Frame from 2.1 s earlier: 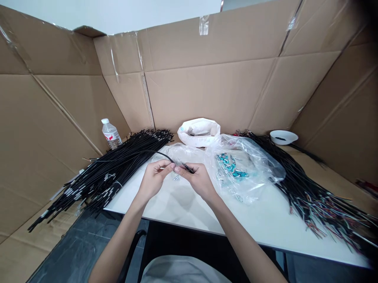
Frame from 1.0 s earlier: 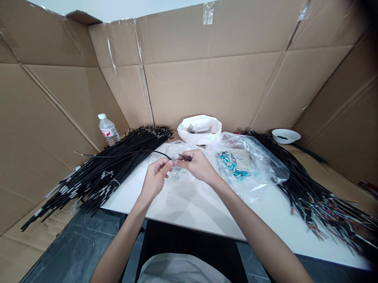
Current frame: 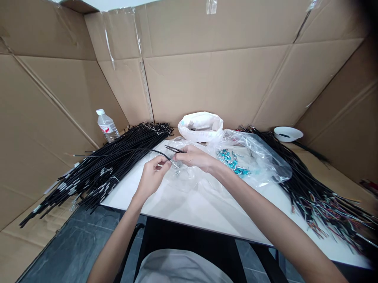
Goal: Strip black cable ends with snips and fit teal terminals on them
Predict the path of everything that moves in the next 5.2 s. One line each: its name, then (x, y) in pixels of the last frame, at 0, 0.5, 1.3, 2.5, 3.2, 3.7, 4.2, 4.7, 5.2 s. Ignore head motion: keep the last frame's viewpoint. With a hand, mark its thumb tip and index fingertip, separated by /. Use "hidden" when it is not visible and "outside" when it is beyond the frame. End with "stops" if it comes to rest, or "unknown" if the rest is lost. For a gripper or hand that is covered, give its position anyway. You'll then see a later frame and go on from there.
long black cable: (130, 150) (129, 155) (131, 160) (129, 160) (128, 156) (118, 137) (126, 136) (127, 135) (123, 135)
black-handled thread snips: (176, 149) (177, 151) (177, 153) (176, 155) (180, 147) (192, 152) (187, 159) (184, 160) (182, 159)
left hand: (172, 163)/(169, 169) (175, 164)/(172, 170) (173, 165)/(173, 168) (174, 166)/(173, 168) (160, 152)/(164, 152) (166, 137)/(164, 138) (171, 138)/(168, 139) (175, 139)/(170, 139) (175, 140)/(169, 141)
right hand: (174, 160)/(180, 161) (174, 162)/(180, 162) (172, 161)/(177, 164) (177, 161)/(186, 159) (177, 155)/(183, 156) (190, 144)/(192, 157) (184, 154)/(186, 164) (181, 154)/(180, 161) (179, 154)/(181, 162)

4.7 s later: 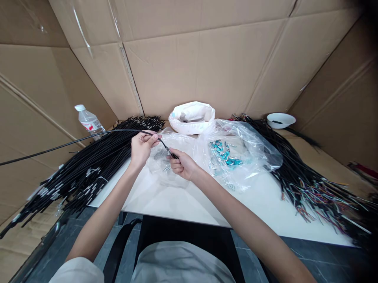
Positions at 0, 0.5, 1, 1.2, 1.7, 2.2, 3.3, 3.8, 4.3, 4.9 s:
long black cable: (106, 132) (100, 133) (99, 135) (99, 135) (100, 138) (103, 137) (103, 145) (102, 147) (102, 148) (103, 157)
left hand: (161, 134)/(156, 134) (161, 135)/(156, 135) (163, 139)/(159, 139) (163, 140)/(159, 140) (163, 141)/(159, 141) (160, 136)/(156, 136) (161, 139)/(157, 139) (160, 139)/(156, 139) stops
right hand: (170, 149)/(169, 157) (169, 149)/(170, 157) (169, 152)/(165, 156) (168, 152)/(165, 156) (169, 149)/(166, 155) (172, 154)/(175, 165) (168, 149)/(170, 157) unknown

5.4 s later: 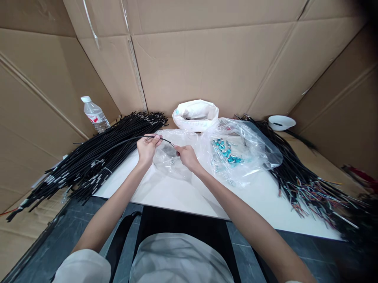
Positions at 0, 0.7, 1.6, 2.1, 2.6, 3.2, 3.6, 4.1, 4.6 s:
long black cable: (109, 149) (110, 141) (120, 127) (118, 119) (125, 112) (120, 117) (122, 122) (121, 122) (113, 120)
black-handled thread snips: (178, 150) (183, 148) (180, 151) (182, 150) (178, 155) (186, 152) stops
left hand: (160, 135)/(158, 136) (161, 136)/(157, 135) (170, 135)/(164, 135) (170, 135)/(165, 133) (168, 133)/(163, 130) (168, 131)/(162, 129) (165, 131)/(161, 129) (164, 131)/(159, 129) (166, 129)/(160, 128)
right hand: (174, 146)/(178, 156) (182, 144)/(184, 159) (176, 146)/(179, 156) (179, 146)/(183, 154) (176, 147)/(177, 159) (182, 148)/(188, 155) (181, 146)/(189, 153) (180, 149)/(188, 157) (180, 145)/(188, 156)

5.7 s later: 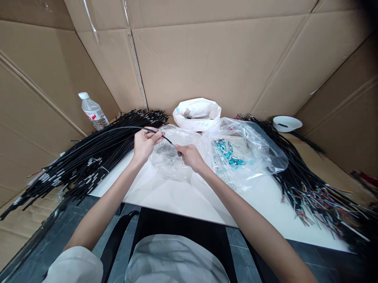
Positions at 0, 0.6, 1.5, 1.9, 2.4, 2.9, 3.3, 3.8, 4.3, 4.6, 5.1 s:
long black cable: (109, 131) (109, 136) (101, 132) (93, 132) (90, 132) (85, 133) (85, 134) (91, 110) (86, 81) (91, 68) (129, 96)
black-handled thread snips: (179, 150) (177, 151) (186, 152) (173, 204) (172, 209) (166, 220) (176, 208) (179, 142) (180, 121) (184, 116) (191, 111)
left hand: (164, 132)/(159, 131) (165, 137)/(160, 137) (159, 134)/(154, 133) (153, 132)/(147, 131) (150, 132)/(145, 130) (149, 133)/(144, 131) (148, 132)/(143, 131) (158, 111)/(152, 112) (160, 94)/(156, 100) (170, 96)/(164, 103) (171, 99)/(167, 103)
right hand: (174, 144)/(180, 155) (173, 146)/(176, 156) (181, 154)/(186, 166) (169, 208)/(170, 197) (167, 213)/(172, 202) (177, 217)/(169, 215) (174, 208)/(173, 208) (172, 141)/(179, 146) (171, 120)/(173, 127) (174, 119)/(178, 127) (182, 115)/(185, 124)

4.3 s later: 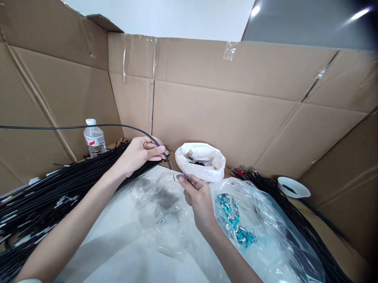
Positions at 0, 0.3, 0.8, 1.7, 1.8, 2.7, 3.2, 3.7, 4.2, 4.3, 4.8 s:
long black cable: (97, 125) (107, 115) (138, 144) (132, 137) (136, 139) (127, 136) stops
black-handled thread snips: (187, 178) (194, 176) (203, 173) (214, 168) (213, 169) (215, 185) stops
left hand: (173, 149)/(165, 149) (182, 153)/(173, 153) (182, 152)/(176, 153) (188, 157)/(181, 160) (188, 157)/(181, 160) (183, 152)/(176, 154) stops
right hand: (178, 177)/(178, 181) (183, 179)/(184, 186) (193, 178)/(193, 184) (202, 178)/(205, 183) (203, 177)/(207, 184) (209, 185)/(212, 194) (208, 185)/(211, 194) (207, 184)/(211, 194) stops

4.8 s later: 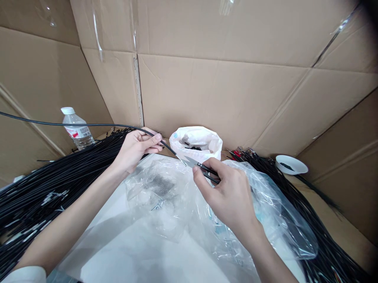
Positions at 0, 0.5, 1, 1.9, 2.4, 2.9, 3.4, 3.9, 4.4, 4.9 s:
long black cable: (96, 124) (108, 125) (120, 127) (111, 122) (111, 124) (109, 124) (108, 123) (107, 127) stops
black-handled thread snips: (203, 169) (199, 168) (197, 162) (196, 171) (195, 171) (192, 172) (184, 173) (198, 168) (188, 172) (185, 172)
left hand: (169, 136)/(161, 140) (175, 146)/(167, 148) (177, 147)/(168, 150) (178, 149)/(169, 152) (177, 150)/(168, 152) (177, 151)/(167, 151) (180, 152)/(168, 152) (174, 147)/(165, 148) (179, 152)/(168, 151) (179, 152)/(169, 151)
right hand: (196, 167)/(202, 179) (182, 167)/(187, 173) (185, 167)/(184, 176) (183, 175)/(186, 182) (178, 177)/(183, 181) (177, 175)/(182, 181) (181, 180)/(183, 183) (185, 169)/(186, 175) (181, 176)/(183, 183) (181, 178)/(183, 183)

